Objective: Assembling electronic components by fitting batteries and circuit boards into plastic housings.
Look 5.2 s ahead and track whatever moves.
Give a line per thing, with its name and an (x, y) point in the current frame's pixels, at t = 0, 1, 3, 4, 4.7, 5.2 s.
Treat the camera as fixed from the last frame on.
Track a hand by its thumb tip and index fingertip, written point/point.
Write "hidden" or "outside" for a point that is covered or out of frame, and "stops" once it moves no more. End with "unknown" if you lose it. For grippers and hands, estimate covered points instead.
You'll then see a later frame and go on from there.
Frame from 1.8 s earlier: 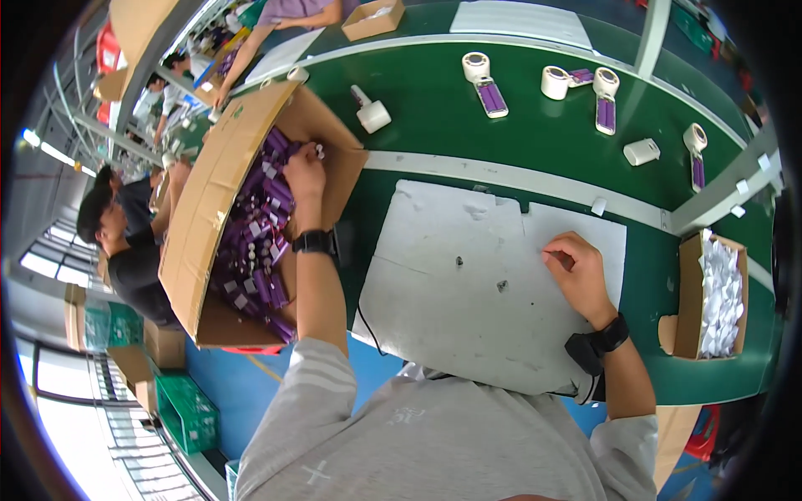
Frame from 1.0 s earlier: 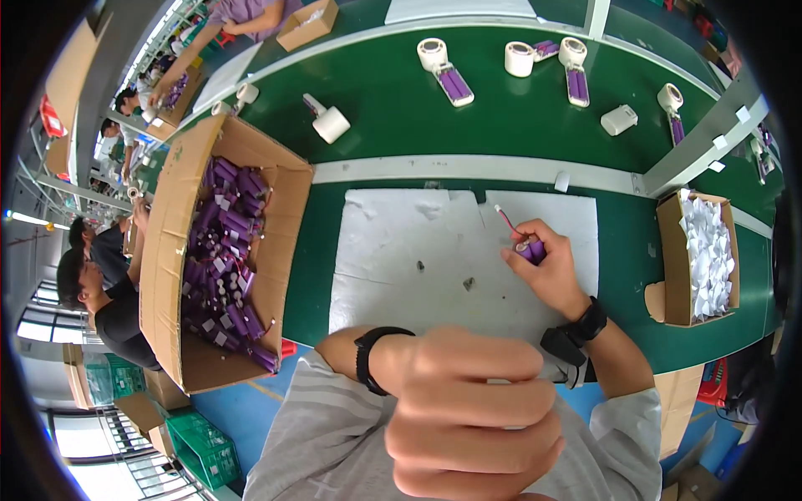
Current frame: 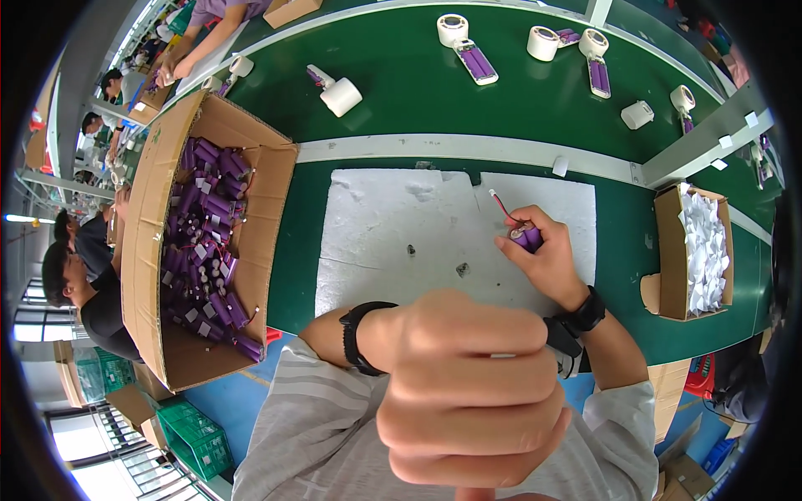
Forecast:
left hand: outside/(552, 413) (539, 474)/(554, 386) (581, 435)/(551, 405) (528, 457)/(528, 382) (575, 469)/(569, 370) (513, 475)/(514, 402)

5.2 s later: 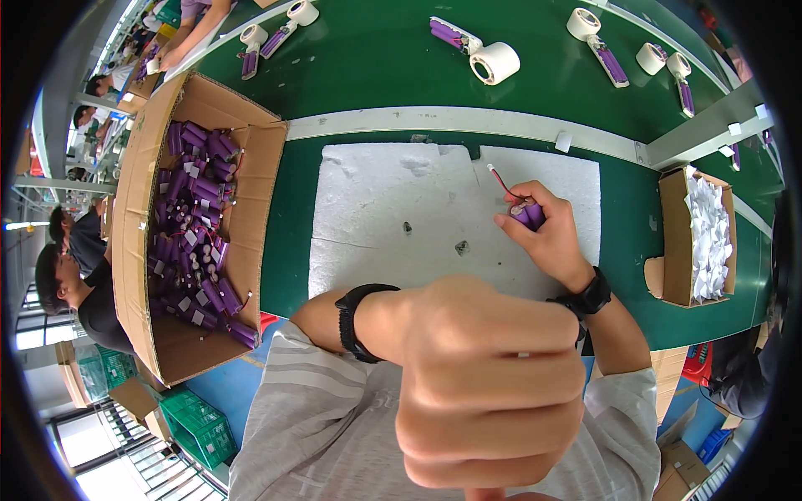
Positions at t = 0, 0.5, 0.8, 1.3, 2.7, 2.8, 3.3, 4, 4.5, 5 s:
purple battery pack with red lead: (528, 214) (527, 215) (533, 209) (527, 197) (495, 197) (496, 197) (497, 200) stops
left hand: (522, 480)/(522, 399) (574, 472)/(579, 340) (546, 163)/(521, 127) (542, 221)/(537, 170) (507, 200)/(515, 176) (508, 201)/(515, 177) (502, 207)/(518, 184) (503, 204)/(515, 179) (507, 208)/(515, 178) (513, 219)/(516, 182)
right hand: (499, 220)/(510, 200) (497, 221)/(509, 202) (506, 210)/(513, 195) (524, 214)/(536, 160) (501, 222)/(496, 221) (502, 223)/(498, 222) (504, 229)/(502, 237) (502, 221)/(501, 229) (501, 223)/(503, 227) (505, 228)/(507, 229)

